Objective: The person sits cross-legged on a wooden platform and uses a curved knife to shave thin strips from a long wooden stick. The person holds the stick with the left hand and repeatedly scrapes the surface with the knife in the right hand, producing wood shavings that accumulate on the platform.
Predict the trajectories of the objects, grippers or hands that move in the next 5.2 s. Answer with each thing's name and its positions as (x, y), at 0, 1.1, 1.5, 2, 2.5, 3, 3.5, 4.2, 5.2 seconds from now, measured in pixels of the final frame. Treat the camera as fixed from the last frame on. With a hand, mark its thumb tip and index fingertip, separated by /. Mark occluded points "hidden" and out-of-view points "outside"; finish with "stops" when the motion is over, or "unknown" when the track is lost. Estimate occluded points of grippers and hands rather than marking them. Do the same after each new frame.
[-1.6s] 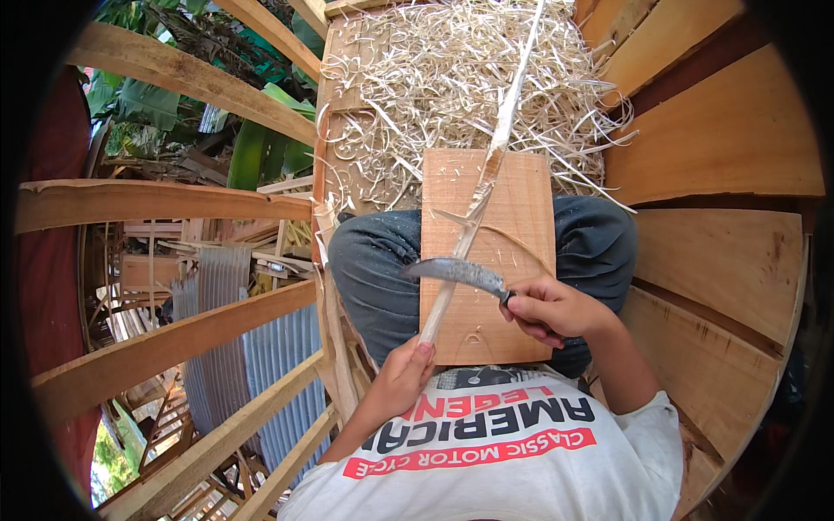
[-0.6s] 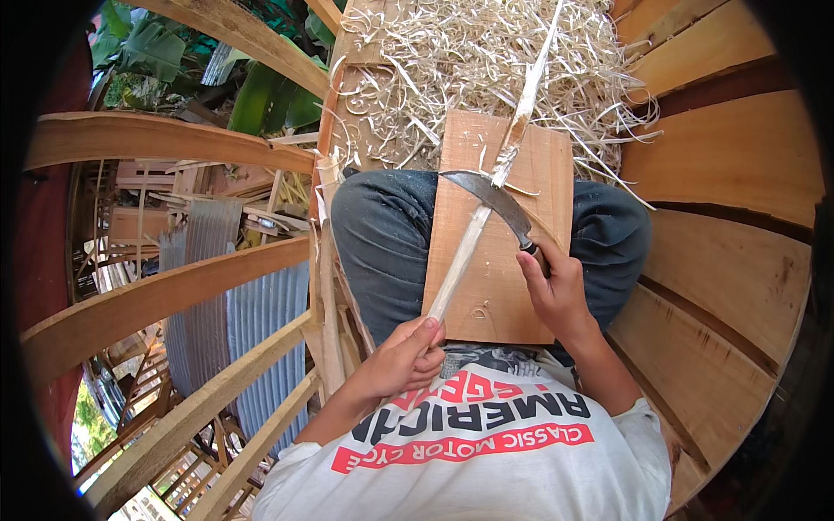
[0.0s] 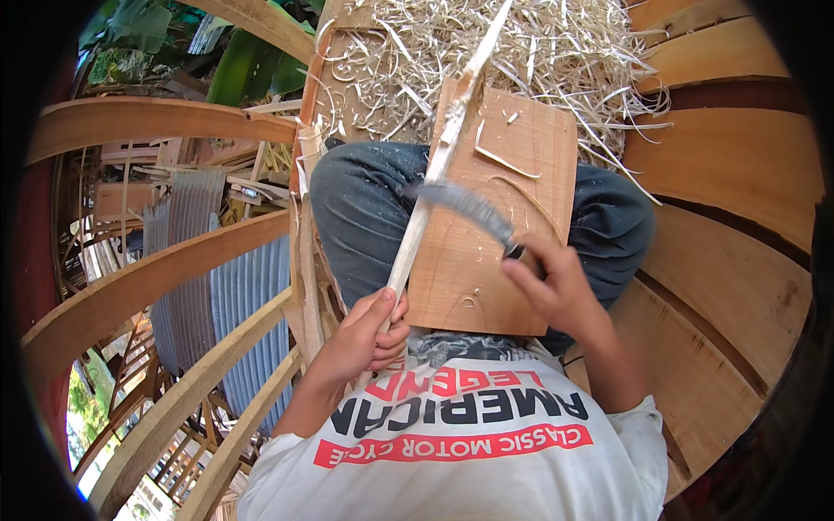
long wooden stick: (450, 134) (518, 151) (515, 153) (495, 146) (496, 136) (509, 137) (523, 134) (519, 153) (516, 139)
curved knife: (485, 216) (514, 219) (509, 219) (480, 274) (509, 208) (519, 219) (522, 206) (625, 159) (511, 218)
left hand: (394, 291)/(397, 324) (409, 321)/(403, 346) (414, 325)/(410, 351) (404, 314)/(402, 345) (399, 319)/(396, 348) (398, 327)/(395, 349) (401, 323)/(397, 344) (411, 337)/(410, 368) (401, 332)/(402, 354)
right hand: (506, 268)/(512, 255) (542, 270)/(531, 284) (507, 278)/(508, 283) (516, 295)/(517, 312) (535, 262)/(529, 282) (542, 276)/(532, 296) (536, 269)/(526, 279) (581, 218)/(585, 222) (537, 262)/(528, 284)

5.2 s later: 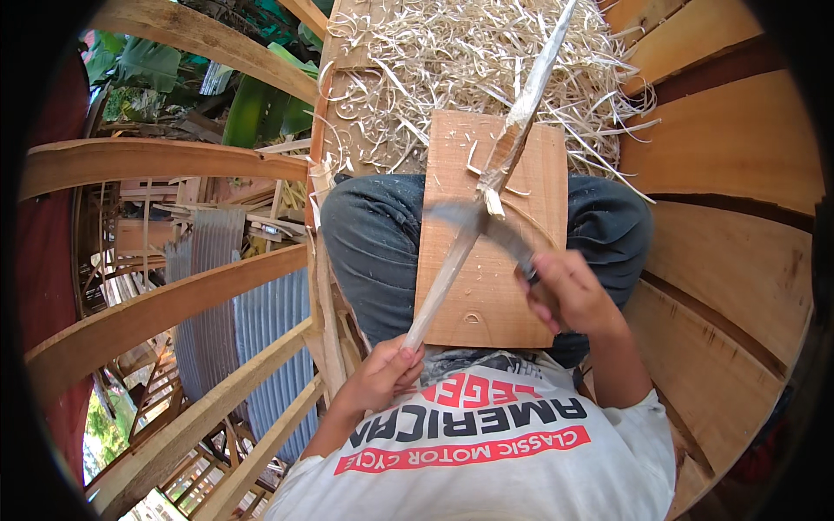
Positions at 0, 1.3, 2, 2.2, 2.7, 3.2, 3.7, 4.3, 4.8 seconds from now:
long wooden stick: (503, 159) (472, 132) (536, 143) (536, 147) (514, 148) (447, 122) (463, 85) (514, 116) (502, 104)
curved knife: (502, 232) (497, 261) (529, 195) (527, 199) (645, 151) (522, 206) (469, 225) (541, 167) (528, 163)
left hand: (408, 347)/(412, 368) (415, 314)/(421, 343) (434, 340)/(435, 362) (433, 343)/(432, 364) (423, 340)/(425, 363) (411, 306)/(412, 325) (427, 293)/(424, 290) (455, 325)/(446, 319) (438, 314)/(431, 309)
right hand: (530, 271)/(524, 293) (524, 295)/(536, 288) (541, 259)/(541, 272) (539, 262)/(540, 271) (579, 229)/(574, 242) (534, 251)/(540, 249) (476, 251)/(508, 252) (535, 189)/(584, 191) (543, 211)/(555, 213)

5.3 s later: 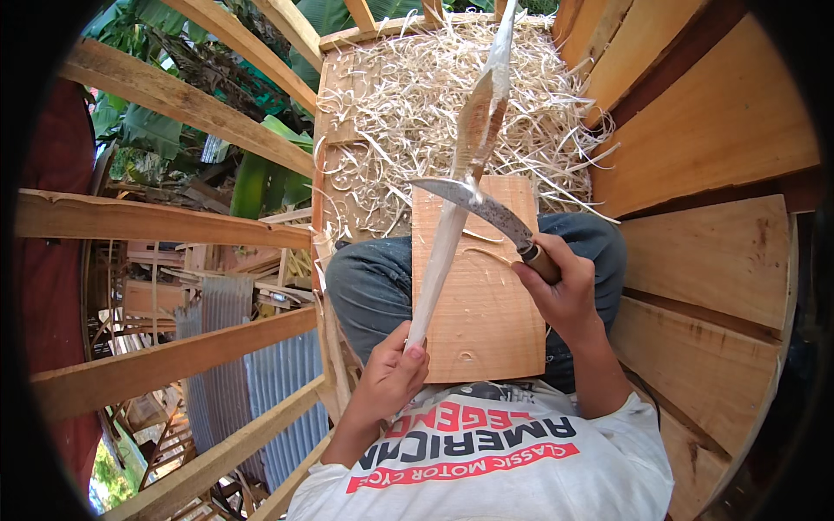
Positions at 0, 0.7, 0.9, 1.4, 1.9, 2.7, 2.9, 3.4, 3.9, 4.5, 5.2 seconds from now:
long wooden stick: (469, 159) (484, 162) (486, 166) (476, 164) (477, 164) (519, 148) (496, 159) (496, 153) (493, 154) (489, 164) (490, 161)
curved knife: (493, 212) (496, 214) (503, 213) (472, 263) (492, 207) (524, 187) (589, 160) (513, 187) (512, 193) (481, 251) (504, 227)
left hand: (419, 344)/(423, 349) (423, 348)/(422, 352) (425, 352)/(425, 356) (422, 352)/(426, 354) (422, 350)/(424, 349) (433, 360)/(442, 361) (433, 352)/(434, 356) (425, 355)/(430, 358) (425, 354)/(430, 355) (429, 357)/(432, 360) (430, 349)/(438, 355)
right hand: (516, 265)/(523, 247) (527, 278)/(525, 285) (532, 280)/(529, 284) (517, 281)/(523, 289) (510, 290)/(513, 298) (551, 247)/(562, 233) (570, 246)/(572, 246) (544, 260)/(540, 262) (540, 260)/(540, 270) (527, 280)/(523, 280) (539, 264)/(534, 265)

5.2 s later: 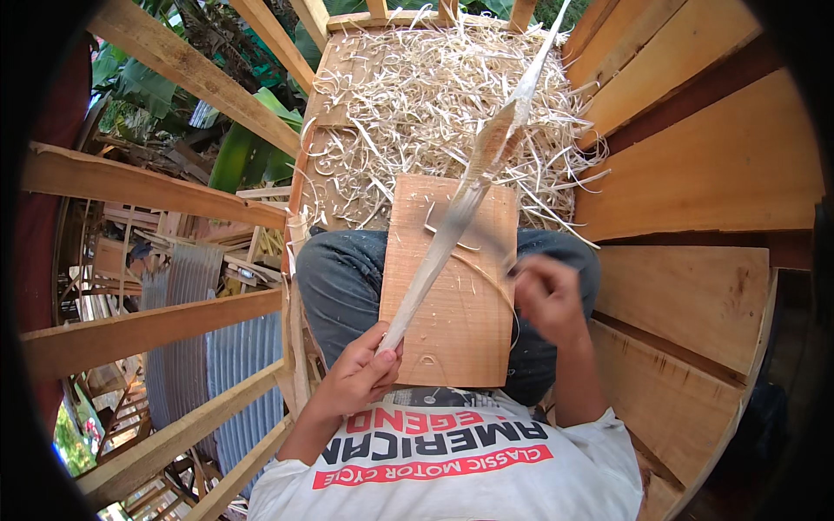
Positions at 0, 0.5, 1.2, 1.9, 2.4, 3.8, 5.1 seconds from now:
long wooden stick: (482, 169) (480, 172) (518, 173) (475, 195) (468, 198) (454, 216) (446, 217)
curved knife: (485, 237) (585, 185) (557, 197) (509, 243) (446, 328) (442, 327) (481, 209)
left hand: (396, 350)/(402, 356) (396, 347)/(402, 355) (438, 347)/(437, 327) (406, 363)/(413, 370) (415, 367)/(413, 369) (396, 368)/(392, 390) (395, 363)/(389, 386)
right hand: (515, 279)/(509, 279) (546, 246)/(540, 254) (509, 263)/(522, 265) (482, 296)/(495, 301) (461, 350)/(485, 348) (459, 338)/(503, 339) (495, 225)/(540, 236)

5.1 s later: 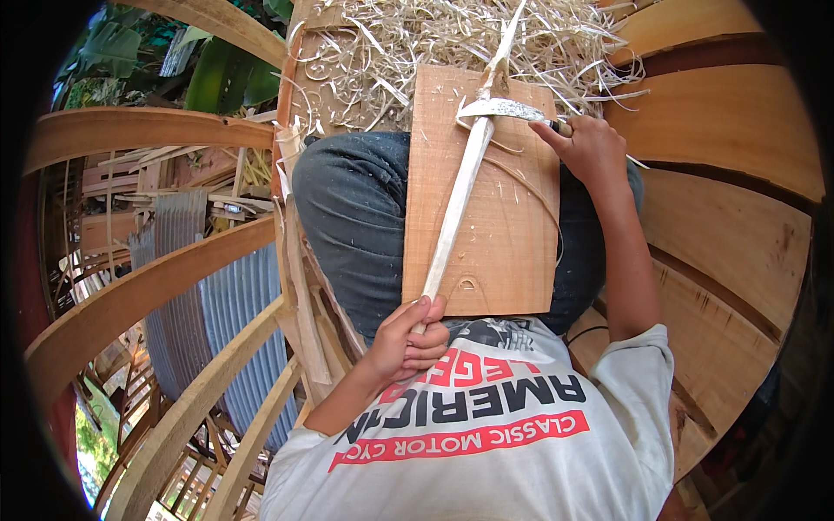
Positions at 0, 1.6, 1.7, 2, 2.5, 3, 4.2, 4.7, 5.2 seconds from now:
long wooden stick: (485, 115) (497, 110) (496, 105) (492, 103) (533, 76) (652, 32) (583, 42) (579, 50) (595, 66)
curved knife: (516, 111) (529, 156) (528, 159) (526, 178) (539, 220) (560, 214) (561, 159) (586, 120) (620, 104)
left hand: (426, 294)/(421, 323) (424, 305)/(423, 329) (421, 303)/(421, 327) (414, 317)/(415, 341) (375, 367)/(380, 389) (480, 331)/(462, 341) (484, 299)/(472, 297) (470, 292)/(464, 293) (477, 308)/(468, 311)
right hand: (535, 130)/(581, 147) (550, 168)/(590, 180) (551, 172)/(592, 182) (548, 190)/(587, 190) (544, 248)/(557, 237) (567, 244)/(600, 241) (572, 171)/(617, 180) (600, 140)/(618, 163) (628, 130)/(631, 163)

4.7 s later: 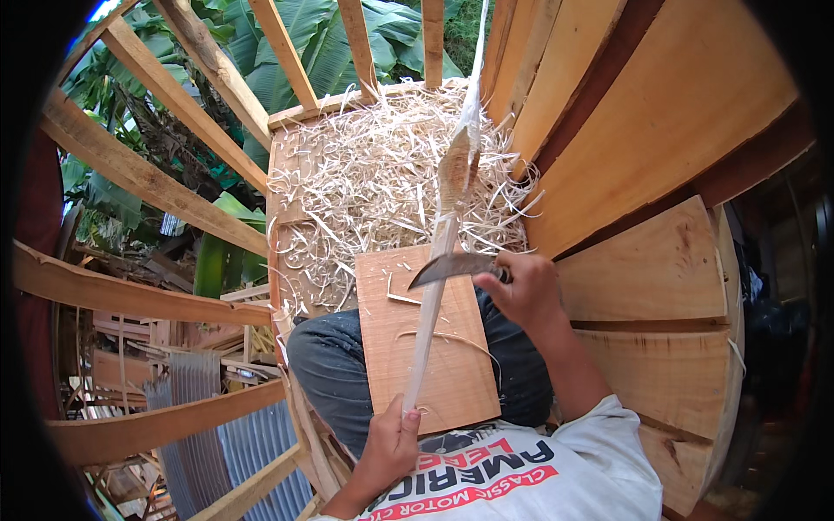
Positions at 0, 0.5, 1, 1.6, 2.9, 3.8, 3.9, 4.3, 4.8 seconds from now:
long wooden stick: (448, 208) (465, 213) (443, 215) (443, 216) (430, 218) (419, 211) stops
curved knife: (463, 264) (486, 237) (463, 278) (456, 240) (417, 330) (452, 252) (426, 337) (415, 320) (421, 307)
left hand: (414, 410)/(415, 413) (421, 420)/(422, 425) (411, 416)/(411, 425) (396, 417)/(398, 435) (376, 415)/(379, 430) (372, 412)/(376, 426) (371, 412)/(375, 427) (367, 408)/(374, 423) (377, 411)/(383, 427)
right hand: (470, 278)/(507, 279) (491, 258)/(518, 274) (473, 277)/(494, 281) (465, 270)/(485, 277) (464, 334)/(455, 307) (473, 315)/(468, 288) (467, 333)/(457, 306) (456, 342)/(446, 314) (463, 315)/(463, 290)

